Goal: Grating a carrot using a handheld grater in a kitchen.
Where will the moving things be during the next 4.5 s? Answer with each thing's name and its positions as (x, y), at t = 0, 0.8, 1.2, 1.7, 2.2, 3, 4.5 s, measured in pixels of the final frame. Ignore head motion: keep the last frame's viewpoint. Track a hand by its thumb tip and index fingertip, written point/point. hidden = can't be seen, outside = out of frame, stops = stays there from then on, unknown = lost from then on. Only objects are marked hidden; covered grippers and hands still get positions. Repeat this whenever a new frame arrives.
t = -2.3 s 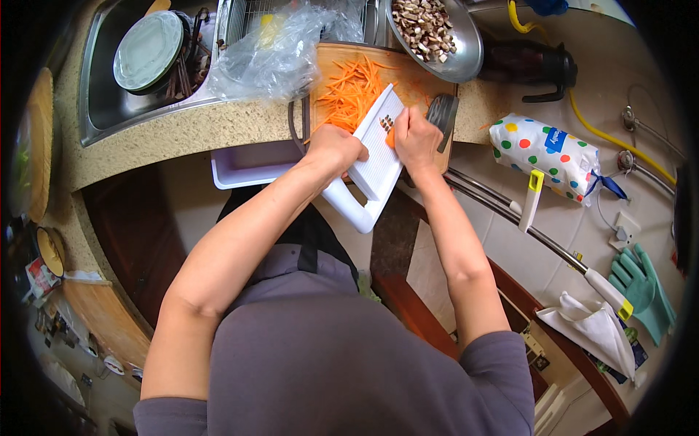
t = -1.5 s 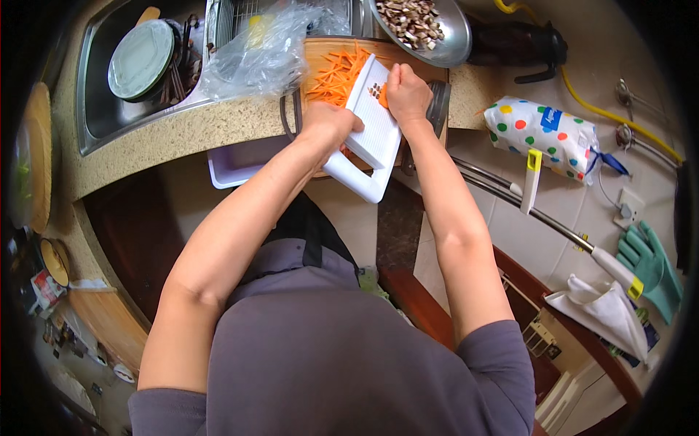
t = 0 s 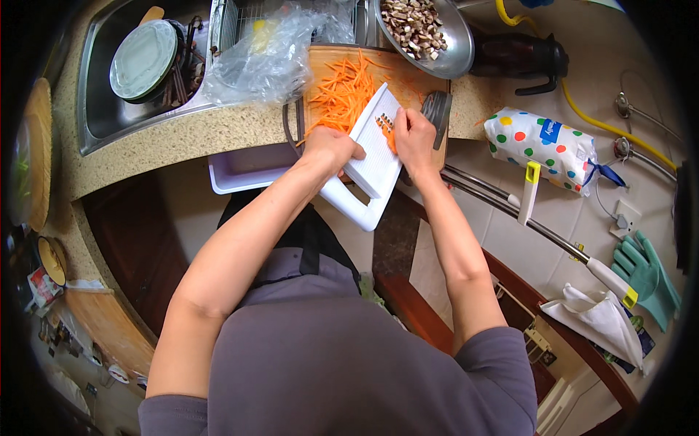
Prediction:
white plastic grater: (369, 160) (372, 150) (375, 145) (375, 150) (373, 149) (376, 151) (380, 154)
carrot piece: (391, 140) (383, 116) (383, 109) (399, 103) (401, 117) (402, 124) (408, 112)
right hand: (399, 113)/(401, 123) (393, 91)/(394, 90) (394, 81)/(396, 84) (400, 82)/(398, 92) (404, 109)/(405, 104) (404, 128)/(403, 121) (403, 113)/(408, 104)

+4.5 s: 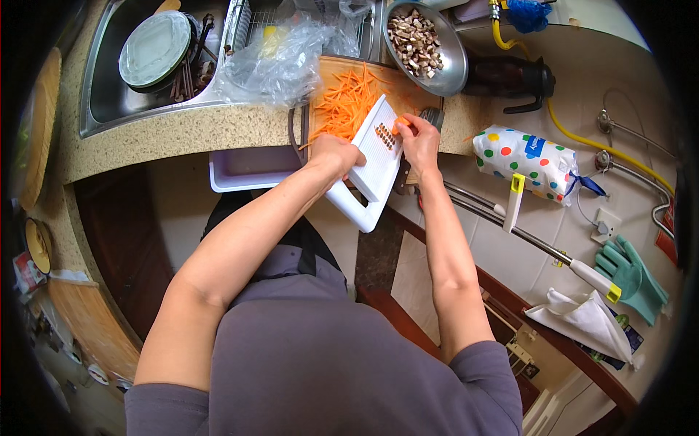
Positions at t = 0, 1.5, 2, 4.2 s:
carrot piece: (400, 125) (380, 146) (383, 136) (380, 157)
right hand: (396, 125)/(400, 117) (384, 138)/(386, 132) (386, 132)/(388, 128) (383, 116)/(389, 101)

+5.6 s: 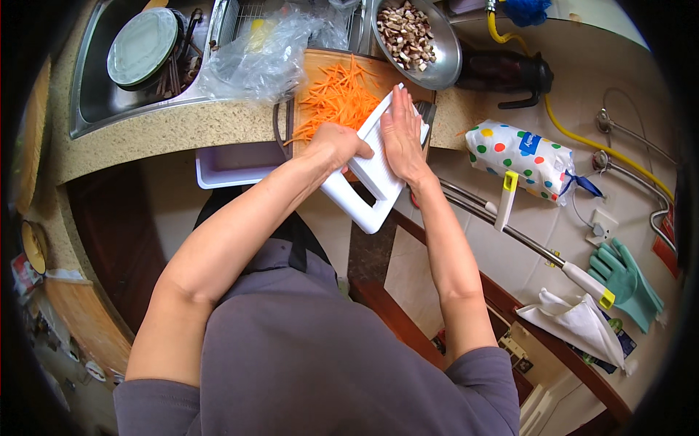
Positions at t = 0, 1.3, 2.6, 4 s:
left hand: (371, 156)/(368, 152) (369, 174)/(372, 163) (365, 160)/(370, 147) (375, 169)/(383, 151)
right hand: (392, 113)/(410, 89) (421, 93)/(412, 106) (432, 142)/(435, 130) (433, 88)/(431, 88)

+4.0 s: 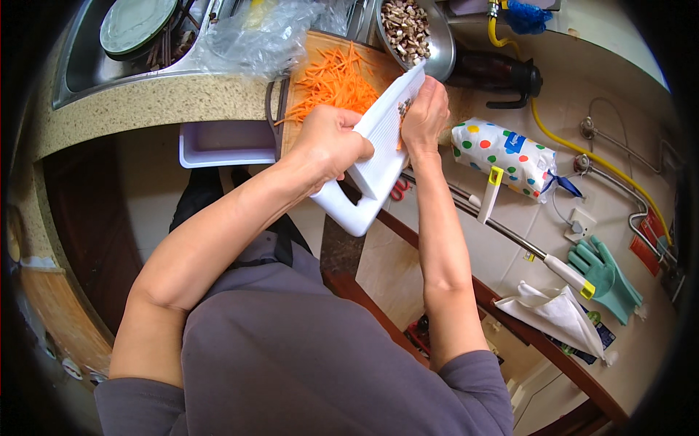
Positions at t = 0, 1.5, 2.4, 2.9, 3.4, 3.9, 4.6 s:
white plastic grater: (378, 149) (378, 133) (379, 129) (374, 137) (374, 143) (369, 146) (377, 158)
carrot piece: hidden (407, 107) (411, 111) (411, 113) (411, 121) (403, 126) (399, 118)
left hand: (370, 152)/(378, 135) (358, 136)/(364, 124) (360, 133)/(367, 121) (355, 136)/(361, 131) (344, 137)/(348, 137) (347, 151)/(357, 141) (369, 166)/(375, 153)
right hand: (429, 79)/(425, 80) (407, 106)/(433, 75) (413, 111)/(424, 99) (413, 120)/(420, 106) (407, 134)/(444, 86) (400, 128)/(427, 86) (415, 80)/(412, 94)

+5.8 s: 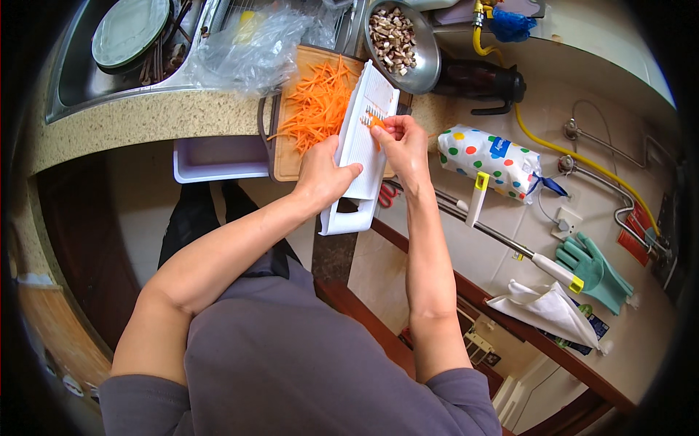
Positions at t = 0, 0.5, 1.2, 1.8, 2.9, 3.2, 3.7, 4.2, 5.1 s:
white plastic grater: (363, 147) (357, 143) (351, 138) (344, 136) (352, 155) (352, 151) (353, 144) (334, 135) (349, 150)
carrot piece: (377, 124) (376, 123) (365, 124) (362, 140) (376, 146) (371, 126) hidden hidden hidden
left hand: (359, 166)/(352, 149) (355, 161)/(348, 146) (347, 157)/(339, 141) (346, 154)/(341, 139) (348, 167)/(349, 153) (347, 165)/(347, 149) (349, 156)/(349, 143) (334, 145)/(333, 138) (343, 160)/(340, 147)
right hand: (373, 129)/(384, 125) (372, 128)/(386, 122) (382, 112)/(379, 117) (360, 130)/(364, 124) (376, 149)/(381, 148) (374, 134)/(377, 127) (370, 129)/(374, 127) (379, 120)/(378, 114) (417, 137)/(380, 116)

